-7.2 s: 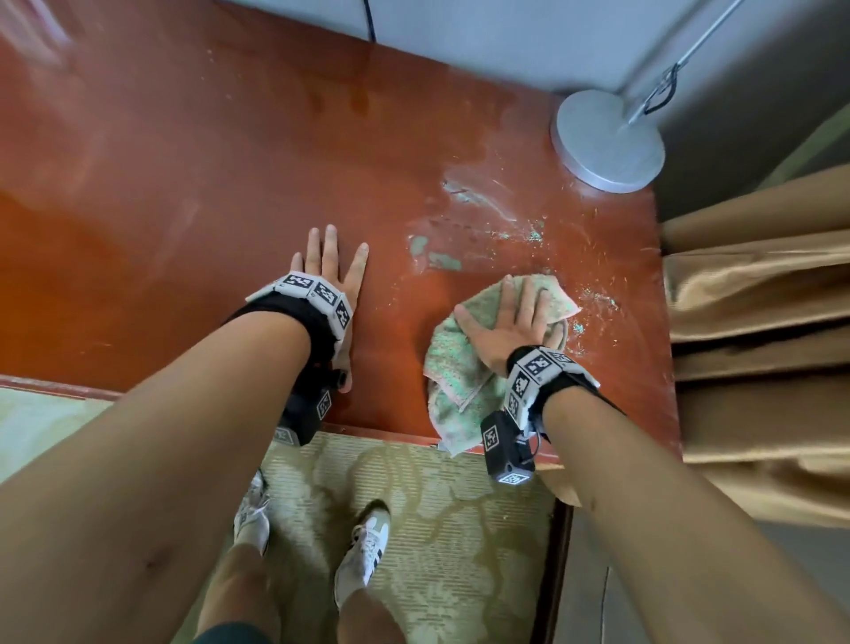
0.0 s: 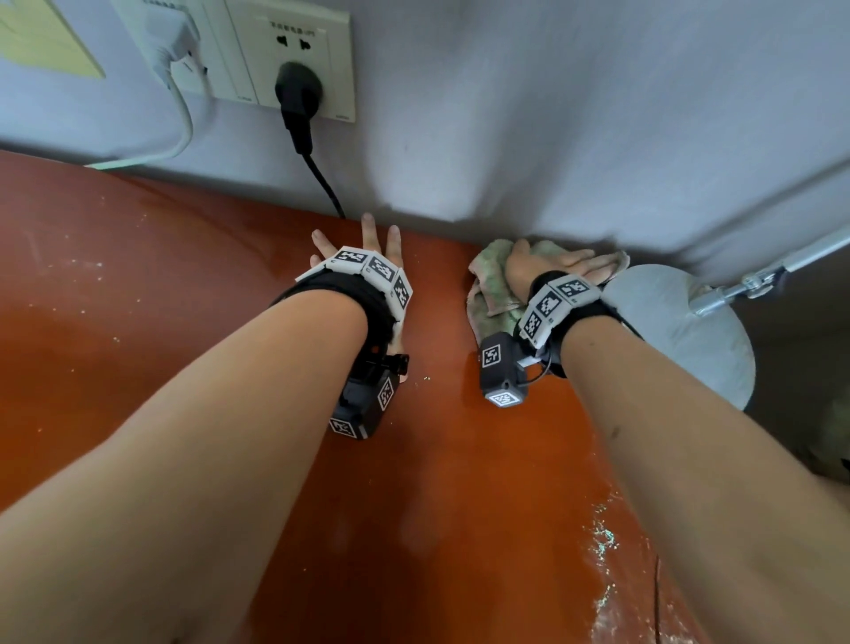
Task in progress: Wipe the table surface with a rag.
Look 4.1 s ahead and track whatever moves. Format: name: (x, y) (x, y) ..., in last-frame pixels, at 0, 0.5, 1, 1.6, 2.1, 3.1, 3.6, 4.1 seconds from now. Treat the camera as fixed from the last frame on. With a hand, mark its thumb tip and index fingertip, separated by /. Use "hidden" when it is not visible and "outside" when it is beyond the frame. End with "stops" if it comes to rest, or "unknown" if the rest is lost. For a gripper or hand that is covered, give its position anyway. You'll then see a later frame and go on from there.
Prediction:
green cleaning rag: hidden hidden (511, 323) (554, 444) (629, 470) (650, 506) (650, 512) (640, 539)
left hand: (385, 305)/(387, 228) (384, 303)/(386, 229) (388, 347)/(394, 233) (448, 428)/(496, 346) (481, 470)/(491, 408) (522, 543)/(541, 387) (518, 473)/(538, 388) (519, 557)/(539, 398)

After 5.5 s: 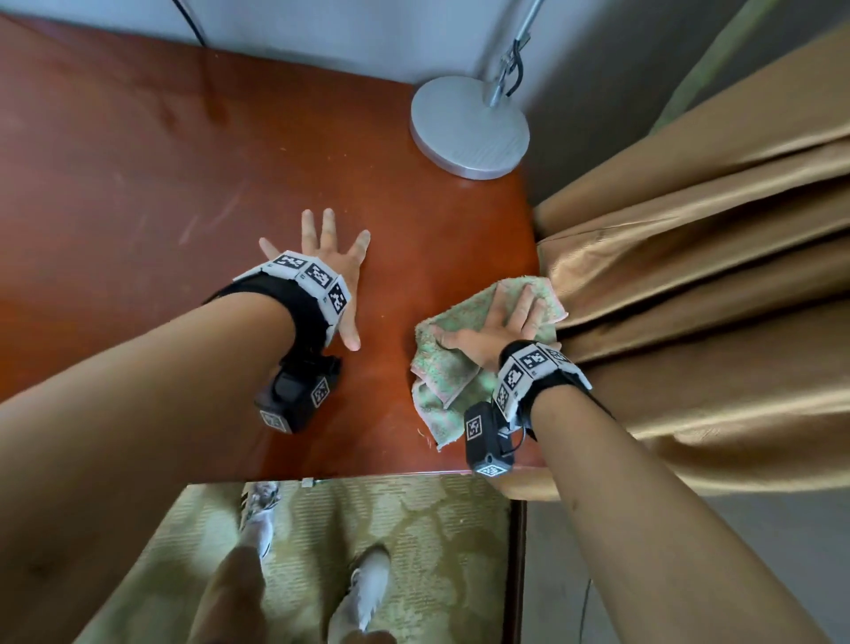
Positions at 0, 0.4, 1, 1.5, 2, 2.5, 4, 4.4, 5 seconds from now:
green cleaning rag: (478, 352) (410, 365) (503, 411) (472, 431) (505, 439) (351, 432) hidden hidden (297, 412)
left hand: (354, 349)/(361, 231) (333, 393)/(323, 266) (347, 407)/(353, 290) (347, 429)/(350, 302) (351, 433)/(352, 303) (274, 417)/(288, 309) unknown
right hand: (422, 332)/(501, 289) (344, 383)/(417, 301) (436, 413)/(518, 349) (413, 448)/(483, 366) (448, 446)/(529, 383) (274, 464)/(366, 367) unknown

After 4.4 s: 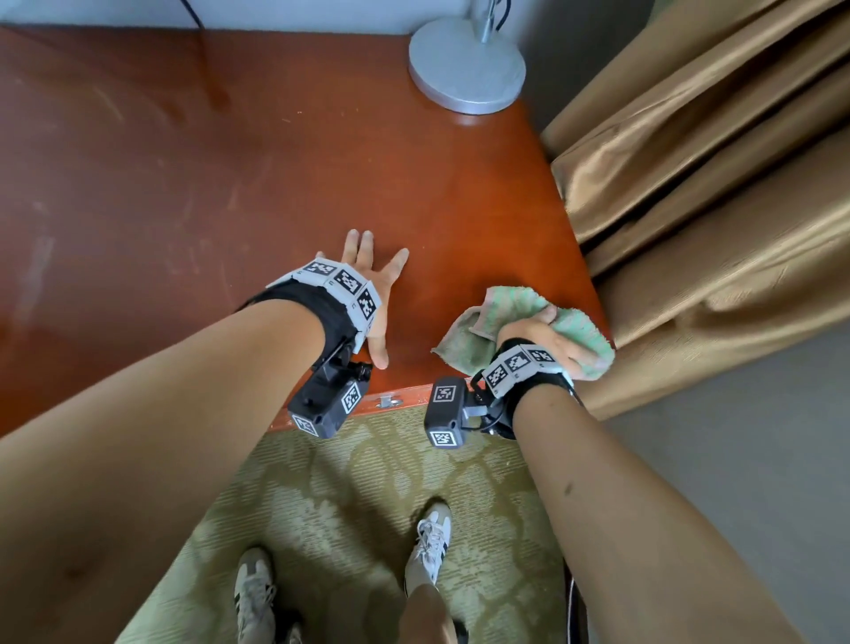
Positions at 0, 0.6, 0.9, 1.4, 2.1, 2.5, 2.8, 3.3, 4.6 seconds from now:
green cleaning rag: hidden (363, 347) (265, 339) (309, 332) (457, 286) (488, 300) (484, 289) (528, 291) (474, 236)

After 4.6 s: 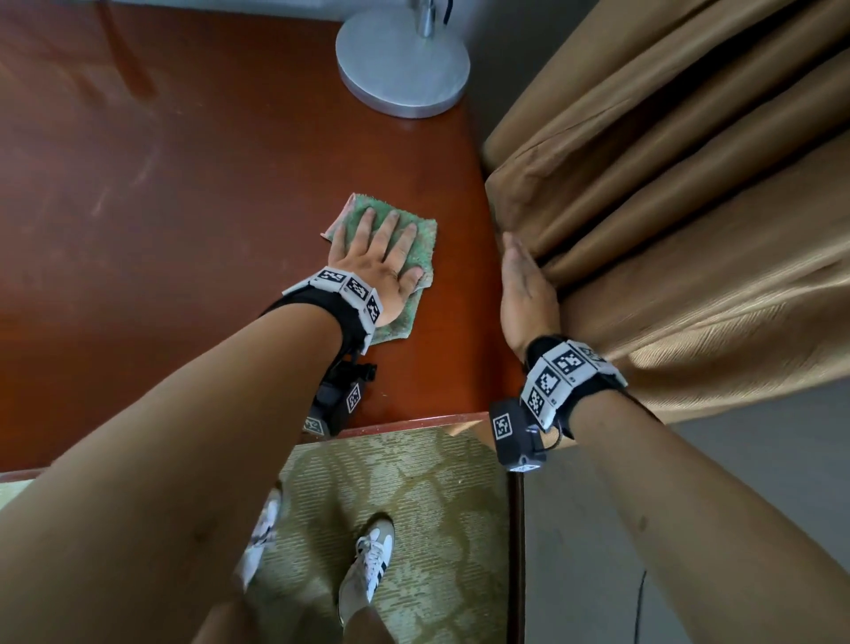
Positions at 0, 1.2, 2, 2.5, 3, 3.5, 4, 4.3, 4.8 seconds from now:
green cleaning rag: (382, 260) (449, 159) (394, 160) (330, 187) (360, 294) (305, 337) (269, 318) (274, 274) (254, 186)
left hand: (418, 263)/(410, 221) (475, 168)/(477, 132) (428, 166)/(415, 132) (367, 187)/(351, 149) (397, 298)/(383, 250) (349, 342)/(333, 288) (314, 312)/(291, 265) (317, 273)/(297, 226) (292, 186)/(276, 145)
right hand: (513, 251)/(507, 234) (401, 243)/(456, 210) (401, 242)/(453, 208) (401, 243)/(454, 209) (415, 265)/(454, 220) (433, 310)/(448, 258) (401, 307)/(414, 257) (339, 269)/(355, 216) (317, 178)/(336, 136)

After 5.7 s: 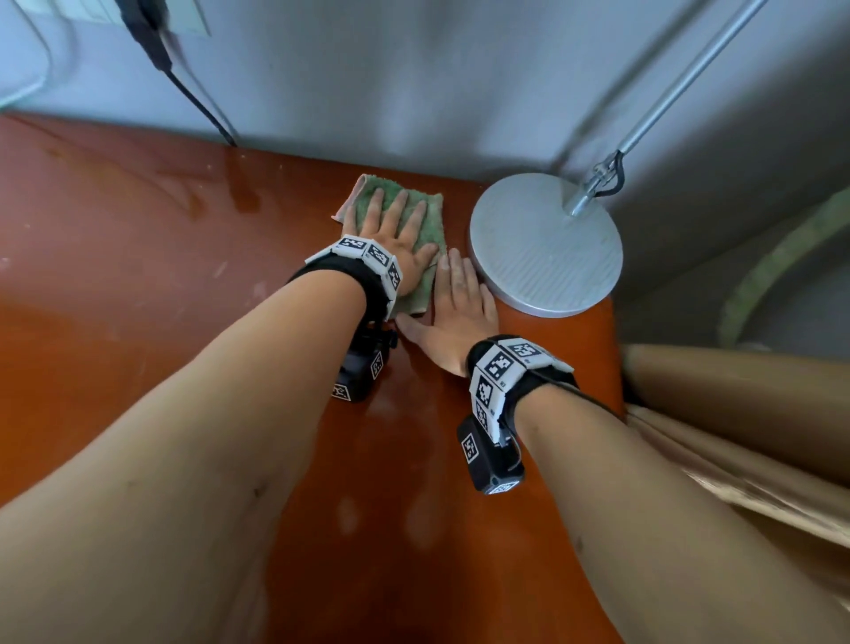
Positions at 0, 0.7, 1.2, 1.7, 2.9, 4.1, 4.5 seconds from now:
green cleaning rag: (393, 236) (440, 207) (303, 196) (341, 275) (252, 330) (205, 226) (190, 183)
left hand: (433, 240)/(419, 199) (464, 210)/(478, 175) (339, 194)/(329, 154) (380, 283)/(372, 236) (292, 339)/(290, 285) (242, 225)/(232, 182) (225, 179)/(212, 142)
right hand: (400, 311)/(445, 256) (385, 317)/(442, 258) (385, 321)/(441, 260) (385, 320)/(443, 260) (413, 347)/(437, 296) (294, 263)/(339, 219) (295, 264)/(341, 223)

